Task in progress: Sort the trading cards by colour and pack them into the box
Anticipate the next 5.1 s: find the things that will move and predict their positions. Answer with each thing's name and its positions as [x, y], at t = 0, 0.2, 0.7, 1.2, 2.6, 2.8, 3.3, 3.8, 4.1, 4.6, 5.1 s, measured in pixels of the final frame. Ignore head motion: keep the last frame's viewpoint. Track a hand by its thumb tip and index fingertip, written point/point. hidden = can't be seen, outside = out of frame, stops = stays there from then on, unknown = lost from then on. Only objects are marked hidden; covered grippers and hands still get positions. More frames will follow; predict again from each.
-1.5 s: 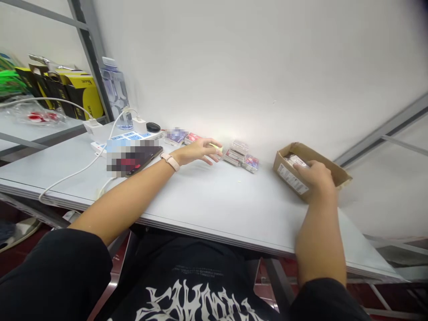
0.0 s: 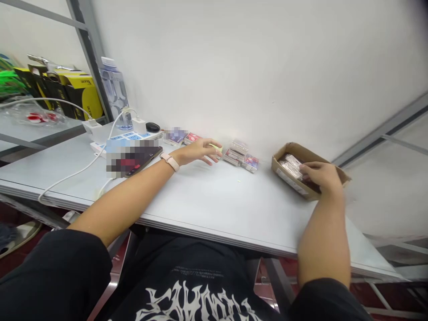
purple-topped stack of trading cards: hidden [299, 160] [320, 160] [334, 153] [218, 153] [219, 156] [220, 157] [220, 163] [219, 167] [218, 168] [217, 172]
clear plastic card sleeve: hidden hidden [320, 160] [334, 152] [219, 153] [220, 156] [221, 157] [222, 162] [221, 167] [222, 166] [218, 171]
left hand: [223, 152]/[223, 149] [223, 152]/[222, 149] [223, 153]/[222, 149] [223, 153]/[222, 149] [224, 156]/[223, 147] [224, 160]/[223, 150] [224, 161]/[223, 151] [223, 167]/[223, 160] [222, 171]/[221, 166] [221, 172]/[222, 167] [220, 176]/[220, 173]

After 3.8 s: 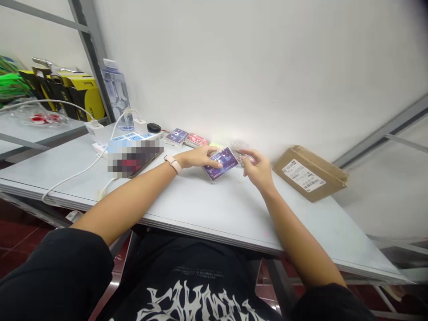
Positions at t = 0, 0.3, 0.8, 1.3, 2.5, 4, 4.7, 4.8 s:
purple-topped stack of trading cards: [221, 163] [220, 168] [219, 169] [217, 172] [231, 161] [236, 157] [246, 154] [246, 154]
clear plastic card sleeve: [223, 162] [221, 167] [223, 167] [219, 171] [229, 161] [233, 158] [229, 159] [229, 159]
left hand: [224, 168]/[224, 161] [223, 172]/[222, 166] [222, 172]/[223, 167] [221, 176]/[221, 173] [222, 161]/[223, 158] [219, 171]/[216, 169] [213, 168]/[211, 164] [213, 169]/[213, 159]
right hand: [239, 156]/[238, 153] [233, 161]/[235, 164] [241, 159]/[241, 164] [231, 172]/[233, 174] [243, 160]/[244, 161] [247, 159]/[249, 159] [258, 156]/[262, 157] [257, 156]/[261, 157]

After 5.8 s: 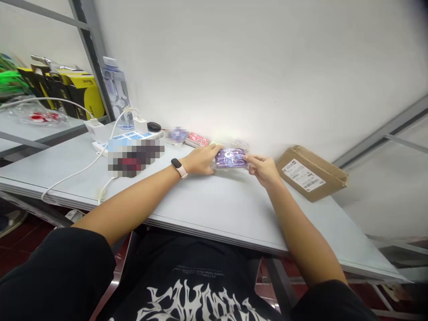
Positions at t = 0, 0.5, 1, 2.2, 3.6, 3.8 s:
purple-topped stack of trading cards: [231, 159] [241, 156] [256, 152] [221, 176] stops
left hand: [213, 169]/[225, 150] [212, 167]/[221, 150] [210, 164]/[218, 148] [207, 155]/[213, 139] [207, 156]/[217, 145] [207, 155]/[217, 145]
right hand: [242, 157]/[243, 158] [253, 154]/[254, 155] [269, 150]/[272, 151] [231, 172]/[236, 176] [233, 164]/[238, 164] [236, 163]/[237, 161]

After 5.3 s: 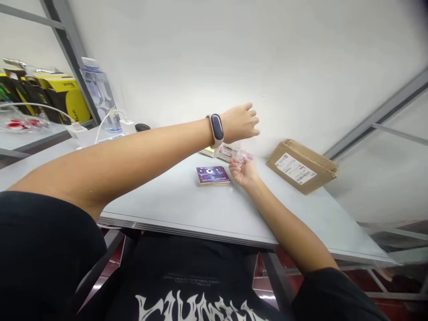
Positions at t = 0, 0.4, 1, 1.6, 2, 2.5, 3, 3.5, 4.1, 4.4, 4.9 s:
left hand: [242, 128]/[245, 136] [252, 128]/[254, 135] [239, 124]/[249, 127] [208, 162]/[211, 153] [202, 164]/[210, 150] [200, 164]/[212, 146] [200, 165]/[213, 146] [210, 172]/[217, 146] [211, 169]/[218, 147] [211, 166]/[214, 149] [211, 172]/[215, 154]
right hand: [239, 156]/[237, 155] [243, 158]/[237, 155] [243, 156]/[242, 157] [248, 154]/[252, 159] [250, 148]/[252, 157] unknown

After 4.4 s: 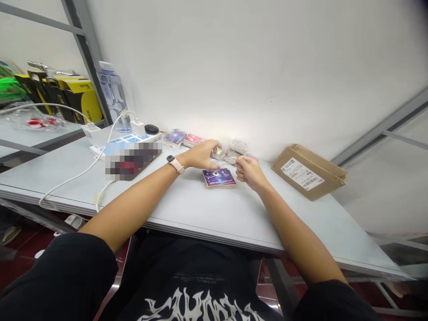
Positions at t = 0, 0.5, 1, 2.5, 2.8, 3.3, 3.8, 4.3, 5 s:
clear plastic card sleeve: [226, 156] [227, 157] [227, 158] [226, 154] [220, 152] [221, 154] [227, 157] [224, 156] [210, 156]
left hand: [218, 169]/[222, 151] [219, 174]/[222, 156] [218, 178]/[225, 159] [217, 168]/[220, 151] [218, 163]/[219, 145] [216, 166]/[219, 148] [216, 169]/[220, 150] [215, 170]/[218, 151] [204, 164]/[209, 147]
right hand: [232, 158]/[238, 163] [242, 148]/[248, 161] [253, 131]/[253, 150] [243, 149]/[246, 161] [236, 200]/[239, 194] [239, 198]/[240, 197] [238, 165]/[244, 167] [234, 155]/[237, 158] [228, 186]/[222, 171]

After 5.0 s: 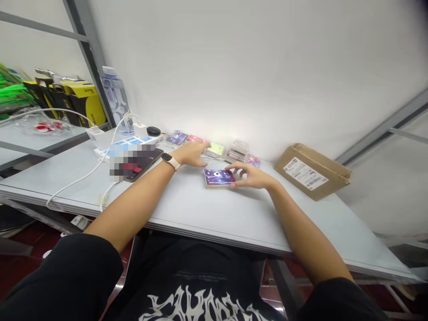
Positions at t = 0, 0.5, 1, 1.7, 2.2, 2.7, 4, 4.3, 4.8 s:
purple-topped stack of trading cards: [219, 177] [220, 176] [231, 159] [218, 161] [213, 158] [211, 158] [213, 160] stops
left hand: [205, 165]/[210, 148] [198, 167]/[204, 150] [202, 170]/[208, 150] [206, 171]/[212, 157] [211, 170]/[212, 154] [215, 169]/[219, 154] [218, 171]/[223, 158] [218, 171]/[223, 153] [219, 172]/[219, 155]
right hand: [230, 186]/[223, 171] [231, 184]/[226, 170] [236, 168]/[240, 160] [224, 169]/[225, 159] [221, 163]/[220, 157] [219, 165]/[214, 160] [216, 169]/[215, 169] [218, 164]/[218, 168] [223, 161]/[223, 165]

